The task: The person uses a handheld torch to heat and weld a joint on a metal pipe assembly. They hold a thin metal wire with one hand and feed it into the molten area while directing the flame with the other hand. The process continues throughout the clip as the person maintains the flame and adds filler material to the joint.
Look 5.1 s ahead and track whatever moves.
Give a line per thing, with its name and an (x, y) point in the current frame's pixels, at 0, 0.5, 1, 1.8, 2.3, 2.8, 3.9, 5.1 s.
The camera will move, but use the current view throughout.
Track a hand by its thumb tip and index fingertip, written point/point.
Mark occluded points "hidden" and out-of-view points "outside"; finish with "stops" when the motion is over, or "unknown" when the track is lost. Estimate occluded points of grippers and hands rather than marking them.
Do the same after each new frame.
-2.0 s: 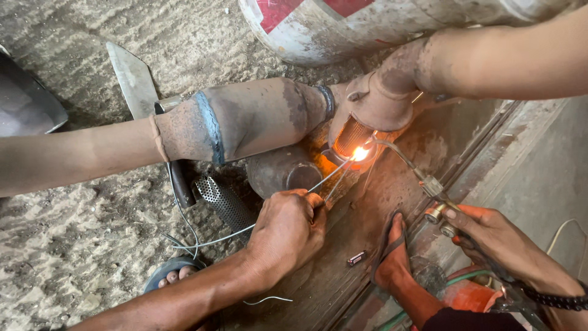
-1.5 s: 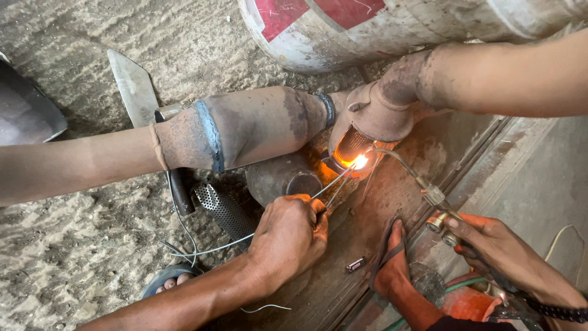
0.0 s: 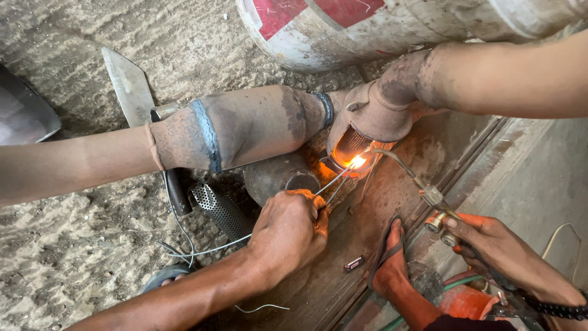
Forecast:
short filler wire: (334, 193) (334, 190) (334, 180) (335, 181) stops
left hand: (321, 211)/(308, 228) (320, 212)/(309, 225) (316, 209)/(313, 216) (318, 225)/(323, 224) (321, 224)/(322, 223) (320, 223)/(319, 219) (319, 220)/(323, 221) (321, 224)/(325, 224)

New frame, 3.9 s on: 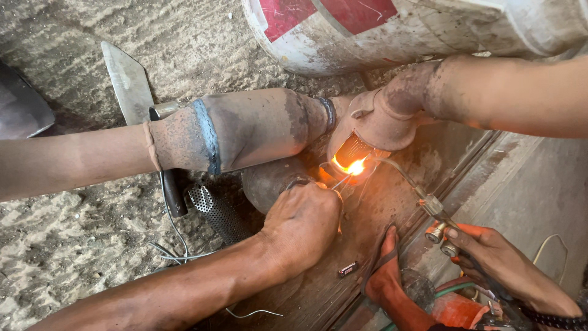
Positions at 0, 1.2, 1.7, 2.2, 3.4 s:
brass gas welding torch: (433, 206) (433, 206) (504, 218) (460, 221) (430, 214)
long filler wire: (211, 253) (211, 253) (211, 253) (211, 253) (278, 222)
short filler wire: (342, 186) (342, 187) (302, 235) (289, 235) (289, 235)
left hand: (320, 227)/(324, 228) (322, 232)/(327, 231) (287, 266)/(291, 263) (277, 252)/(269, 214) (243, 254)/(233, 269)
right hand: (444, 229)/(432, 243) (446, 230)/(439, 245) (496, 268)/(492, 250) (461, 267)/(454, 250) (430, 253)/(424, 236)

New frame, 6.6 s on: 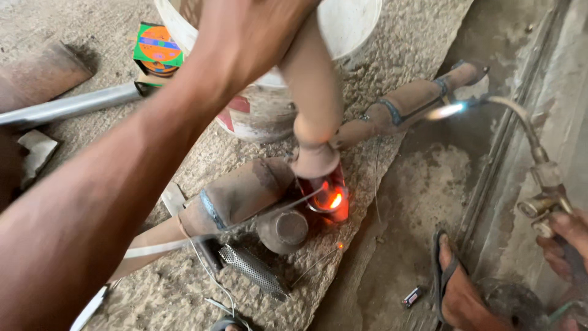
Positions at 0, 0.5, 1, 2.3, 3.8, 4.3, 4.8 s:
brass gas welding torch: hidden hidden (479, 188) (402, 203) (437, 211) (426, 220) (405, 218)
long filler wire: (237, 226) (237, 226) (237, 226) (293, 270) (262, 253) (260, 253) (237, 256)

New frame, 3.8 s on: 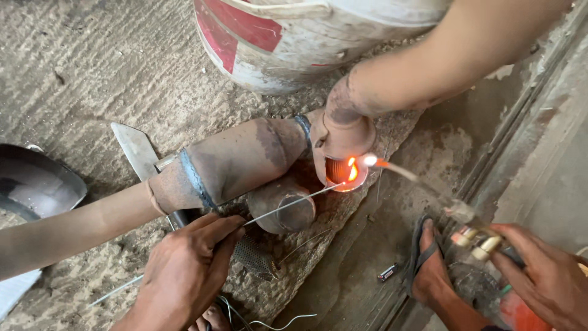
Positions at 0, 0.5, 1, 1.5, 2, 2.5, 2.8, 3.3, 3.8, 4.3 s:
brass gas welding torch: (458, 211) (436, 214) (415, 209) (399, 189) (394, 187) (390, 188) stops
long filler wire: (246, 223) (247, 212) (250, 209) (285, 221) (305, 231) (307, 224) (300, 226) (305, 228) (311, 221) (314, 222)
left hand: (239, 231)/(245, 220) (245, 220)/(249, 209) (248, 219)/(251, 209) (281, 236)/(276, 220) (303, 243)/(299, 252) (306, 229)/(304, 242) (298, 235)/(298, 245) (306, 234)/(303, 235) (307, 227)/(310, 244) (310, 229)/(313, 245)
right hand: (492, 252)/(485, 231) (446, 254)/(444, 224) (436, 227)/(423, 232) (422, 203)/(407, 204) (419, 199)/(406, 200) (412, 198)/(406, 202) (412, 197)/(409, 201) (409, 202)/(401, 205) stops

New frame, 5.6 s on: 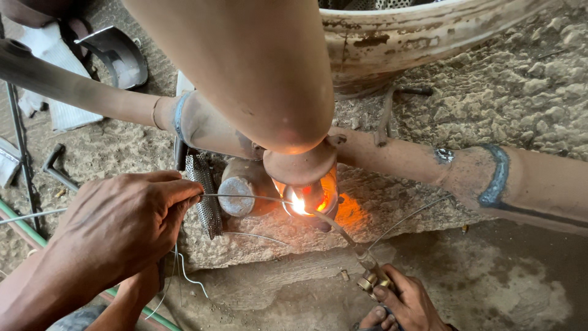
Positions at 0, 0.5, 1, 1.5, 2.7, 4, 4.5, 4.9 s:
long filler wire: (193, 196) (160, 197) (76, 223) (82, 213) (83, 214) (104, 205) stops
left hand: (190, 199)/(177, 211) (182, 201)/(168, 216) (168, 208)/(162, 233) (178, 200)/(163, 234) (168, 223)/(166, 243) (187, 220)/(184, 228) (182, 221)/(179, 232) (179, 219)/(178, 233)

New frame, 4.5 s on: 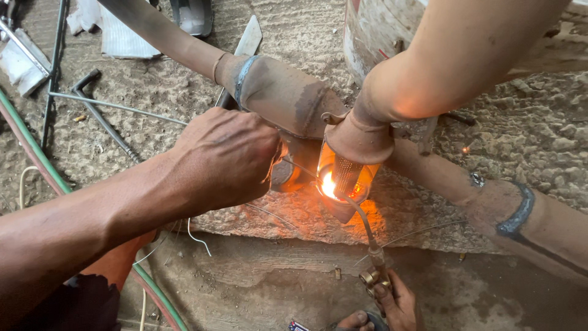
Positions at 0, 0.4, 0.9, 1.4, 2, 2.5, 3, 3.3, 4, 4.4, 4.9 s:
long filler wire: (184, 123) (186, 122) (186, 120) (188, 119) (184, 123) (192, 127) (189, 128) (187, 130) (187, 128) (189, 129) (194, 131)
left hand: (246, 162)/(241, 171) (244, 159)/(242, 170) (246, 161)/(243, 169) (247, 154)/(245, 167) (249, 156)/(241, 168) (256, 165)/(248, 169) (255, 161)/(252, 171) (254, 163)/(249, 174) (260, 167)/(254, 172) stops

